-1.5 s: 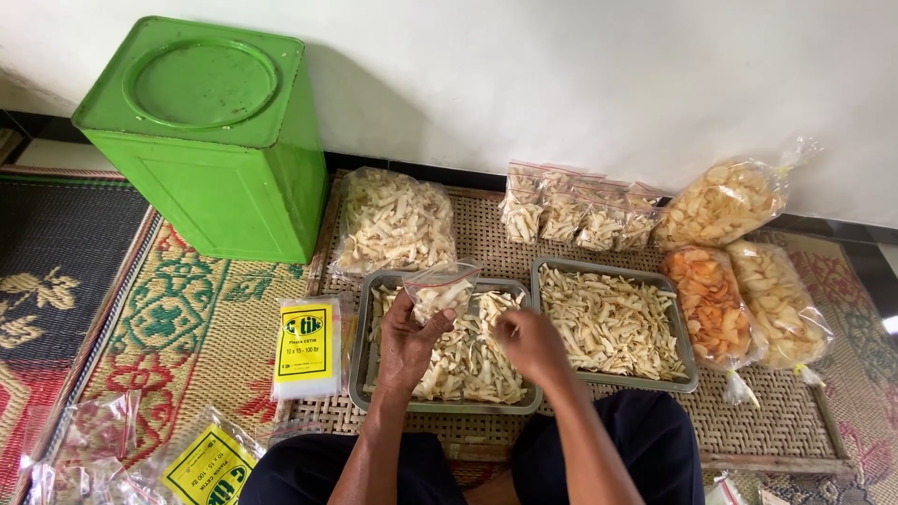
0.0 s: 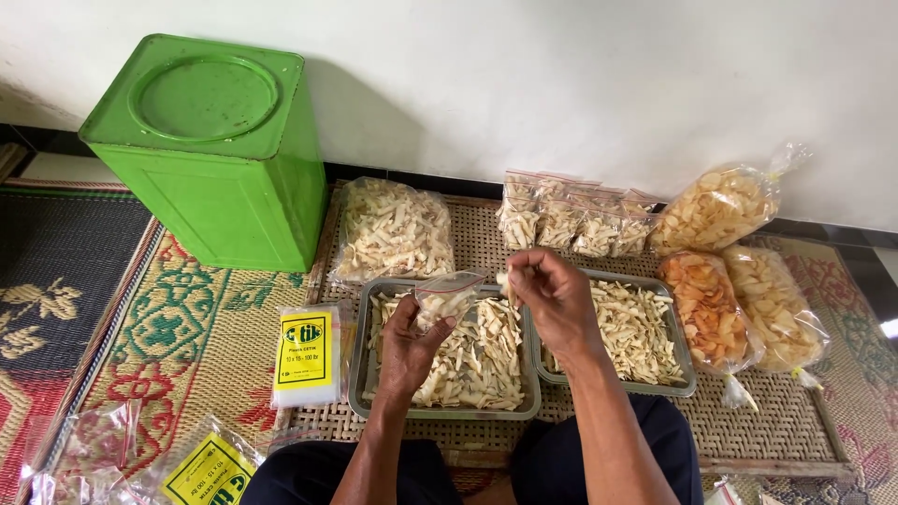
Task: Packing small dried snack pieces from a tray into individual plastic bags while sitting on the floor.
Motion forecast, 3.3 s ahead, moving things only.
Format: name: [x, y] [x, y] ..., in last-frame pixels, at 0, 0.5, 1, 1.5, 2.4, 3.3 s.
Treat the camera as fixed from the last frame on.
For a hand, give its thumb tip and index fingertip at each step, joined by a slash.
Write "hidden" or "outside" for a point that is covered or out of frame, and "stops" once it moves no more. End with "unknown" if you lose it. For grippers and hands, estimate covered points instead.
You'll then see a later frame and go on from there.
pinch of pale dried snack pieces: [505, 282] [465, 273] [457, 283] hidden hidden hidden
right hand: [513, 274]/[506, 264] [475, 267]/[470, 262] [472, 286]/[464, 287] [464, 282]/[456, 285] [471, 285]/[465, 291] [511, 294]/[474, 290]

